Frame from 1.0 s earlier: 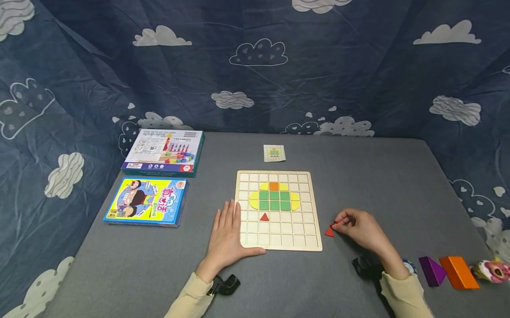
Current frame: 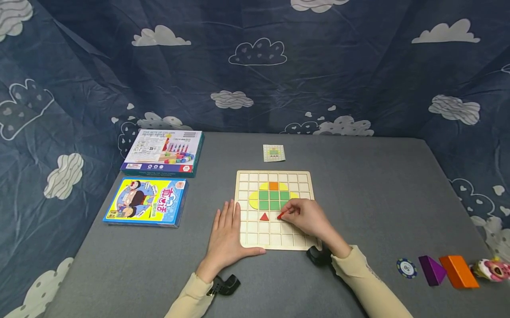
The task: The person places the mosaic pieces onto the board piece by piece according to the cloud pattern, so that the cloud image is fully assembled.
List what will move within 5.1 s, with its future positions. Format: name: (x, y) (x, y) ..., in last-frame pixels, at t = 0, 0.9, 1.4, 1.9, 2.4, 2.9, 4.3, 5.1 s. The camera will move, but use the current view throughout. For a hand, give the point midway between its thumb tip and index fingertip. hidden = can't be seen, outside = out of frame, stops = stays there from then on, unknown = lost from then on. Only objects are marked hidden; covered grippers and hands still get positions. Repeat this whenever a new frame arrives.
red triangle mosaic piece: (329, 232) (329, 232) (329, 232) (329, 232) (329, 232) (329, 232) (329, 229) (294, 215)
right hand: (289, 215) (282, 215) (282, 215) (290, 215) (323, 213) (333, 224) (335, 227) (299, 215)

